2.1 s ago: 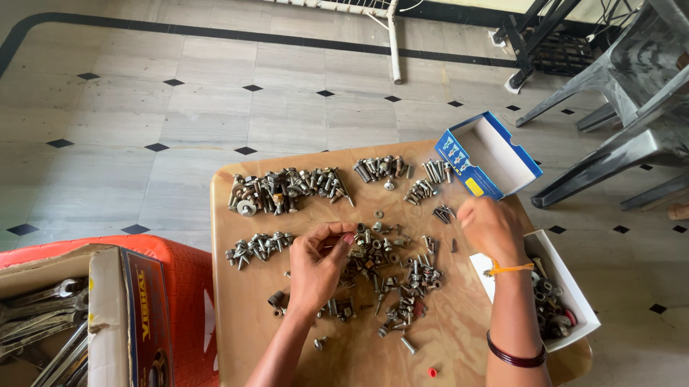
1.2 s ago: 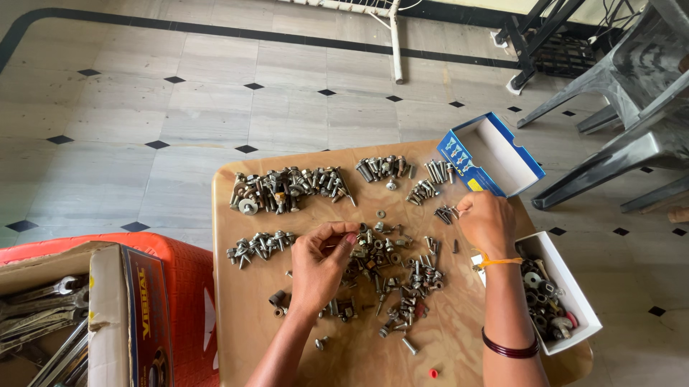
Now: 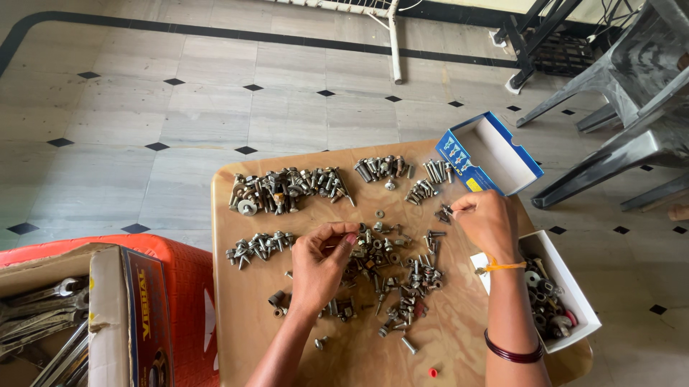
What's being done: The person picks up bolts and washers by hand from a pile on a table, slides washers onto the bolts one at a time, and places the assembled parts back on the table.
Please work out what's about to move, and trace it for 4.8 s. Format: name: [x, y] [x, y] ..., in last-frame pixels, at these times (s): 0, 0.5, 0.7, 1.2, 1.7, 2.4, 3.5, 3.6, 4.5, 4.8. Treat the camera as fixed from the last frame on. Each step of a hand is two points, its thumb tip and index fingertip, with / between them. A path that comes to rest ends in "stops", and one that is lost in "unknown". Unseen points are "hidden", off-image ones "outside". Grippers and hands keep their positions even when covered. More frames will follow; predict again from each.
small dark screw: [438, 233] [438, 230] [436, 226] [436, 213] [440, 218] [440, 218] [440, 218] [440, 218] hidden hidden
left hand: [352, 236]/[356, 227] [353, 236]/[356, 227] [352, 237]/[356, 227] [354, 236]/[357, 228] [353, 236]/[357, 227] [353, 236]/[356, 227] [368, 247]/[368, 237] [364, 245]/[366, 234] [353, 237]/[354, 228] [359, 240]/[358, 230]
right hand: [459, 210]/[456, 207] [445, 232]/[439, 222] [444, 223]/[442, 215] [435, 218]/[430, 206] [467, 207]/[459, 195] [447, 219]/[451, 202] [381, 242]/[382, 238] [374, 246]/[376, 240] [397, 238]/[397, 232] [397, 234]/[395, 228]

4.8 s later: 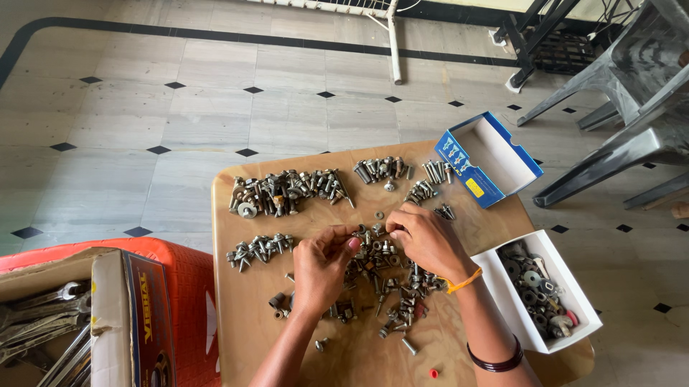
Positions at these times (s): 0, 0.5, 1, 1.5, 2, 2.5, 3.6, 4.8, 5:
thin bolt with washers: [354, 235] [354, 236] [357, 239] [345, 232] [351, 230] [352, 231] [333, 222] [338, 223] [339, 223]
small metal washer: [388, 234] [380, 228] [362, 240] [358, 235] [355, 230] [355, 230] hidden hidden hidden
left hand: [357, 240]/[356, 231] [356, 242]/[355, 234] [354, 239]/[359, 249] [347, 238]/[349, 245] [350, 231]/[354, 235] [356, 237]/[357, 228] [336, 226]/[336, 228] [341, 228]/[339, 233] [342, 229]/[340, 234]
right hand: [395, 234]/[393, 228] [392, 229]/[386, 223] [369, 237]/[373, 236] [398, 218]/[391, 211] [360, 236]/[360, 232] [362, 234]/[362, 230] [349, 288]/[354, 275] [427, 195]/[426, 187] [428, 191]/[430, 182]

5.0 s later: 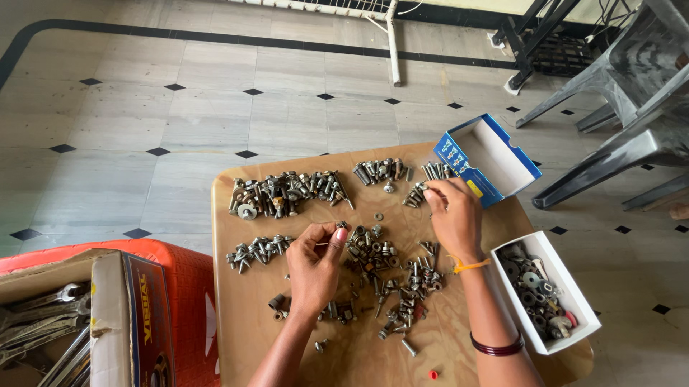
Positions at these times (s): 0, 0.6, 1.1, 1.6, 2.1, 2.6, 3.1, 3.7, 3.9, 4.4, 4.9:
silver bolt with wide head: hidden hidden hidden hidden hidden hidden hidden hidden hidden [385, 213] [457, 172]
right hand: [429, 193]/[431, 184] [430, 190]/[429, 180] [419, 186]/[420, 175] [429, 178]/[429, 174] [430, 187]/[432, 180] [438, 195]/[434, 188] [392, 255]/[388, 250] [388, 284]/[375, 288] [382, 283]/[373, 285] [393, 219]/[383, 205] [459, 181]/[458, 168]

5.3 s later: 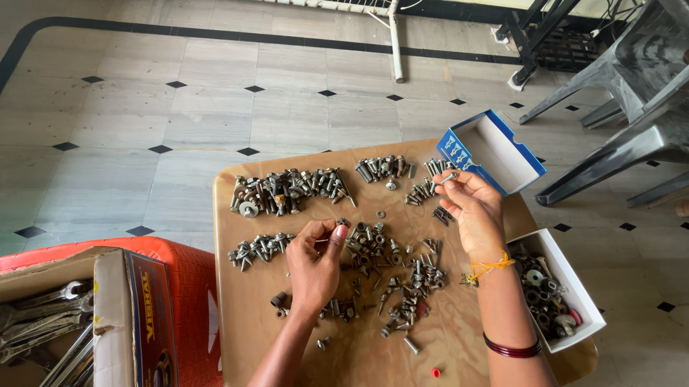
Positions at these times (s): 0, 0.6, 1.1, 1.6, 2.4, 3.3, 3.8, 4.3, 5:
thin bolt with washers: [341, 223] [341, 224] [341, 223] [342, 224] [343, 223] [346, 224] [347, 224] [345, 224] [319, 215]
silver bolt with wide head: [449, 177] [424, 191] [422, 194] [422, 194] [422, 194] [422, 194] [422, 194] hidden hidden
dark hex bolt: hidden hidden hidden hidden hidden hidden [423, 245] [439, 211] [449, 194]
left hand: [343, 227]/[340, 230] [345, 228]/[342, 232] [344, 229]/[341, 231] [344, 229]/[342, 231] [345, 228]/[342, 231] [349, 230]/[343, 231] [350, 230]/[343, 232] [348, 230]/[343, 230] [323, 220]/[325, 224]
right hand: [449, 184]/[446, 176] [424, 197]/[426, 188] [451, 190]/[450, 178] [439, 188]/[438, 177] [445, 187]/[440, 175] [441, 234]/[444, 232] [428, 252]/[433, 244] [445, 208]/[438, 198] [450, 188]/[449, 178]

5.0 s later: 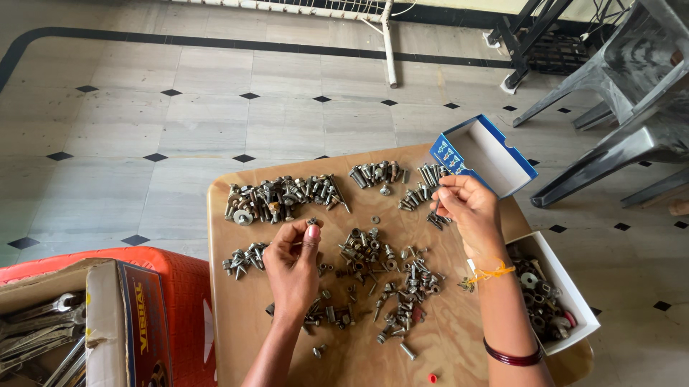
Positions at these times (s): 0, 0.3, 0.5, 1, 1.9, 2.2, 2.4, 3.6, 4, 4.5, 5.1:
thin bolt with washers: [311, 221] [319, 224] [325, 225] [321, 225] [323, 226] [325, 227] [329, 228] [349, 242] stops
dark hex bolt: [441, 197] [438, 191] [430, 191] [351, 185] hidden hidden hidden hidden hidden hidden hidden
left hand: [315, 227]/[318, 230] [321, 228]/[323, 229] [326, 229]/[329, 231] [321, 230]/[321, 230] [325, 230]/[322, 233] [326, 231]/[323, 233] [331, 233]/[325, 235] [347, 246]/[344, 238] [344, 246]/[342, 235] [346, 244]/[341, 237] [346, 242]/[338, 255]
right hand: [442, 191]/[440, 181] [446, 190]/[443, 178] [440, 194]/[436, 179] [351, 192]/[350, 179] [363, 280]/[357, 268] [351, 279]/[347, 269] [362, 248]/[355, 237] [363, 247]/[361, 237] [360, 245]/[358, 249] [361, 245]/[361, 238] [356, 249]/[355, 252]

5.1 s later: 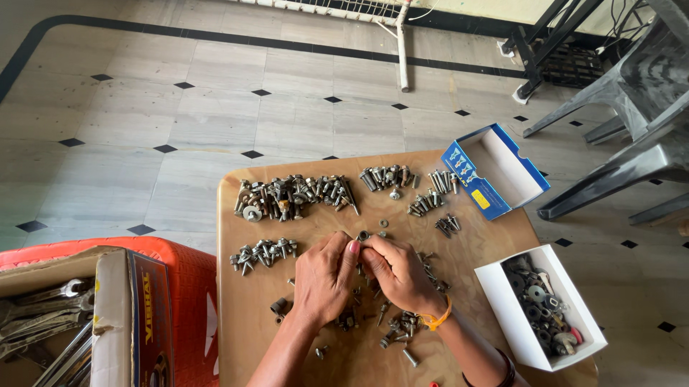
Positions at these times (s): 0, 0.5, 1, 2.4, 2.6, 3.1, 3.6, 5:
left hand: [354, 243]/[346, 255] [351, 237]/[337, 269] [355, 247]/[350, 247] [358, 248]/[352, 243] [355, 254]/[361, 240] [354, 249]/[353, 243] [351, 246]/[349, 244] [356, 238]/[342, 258]

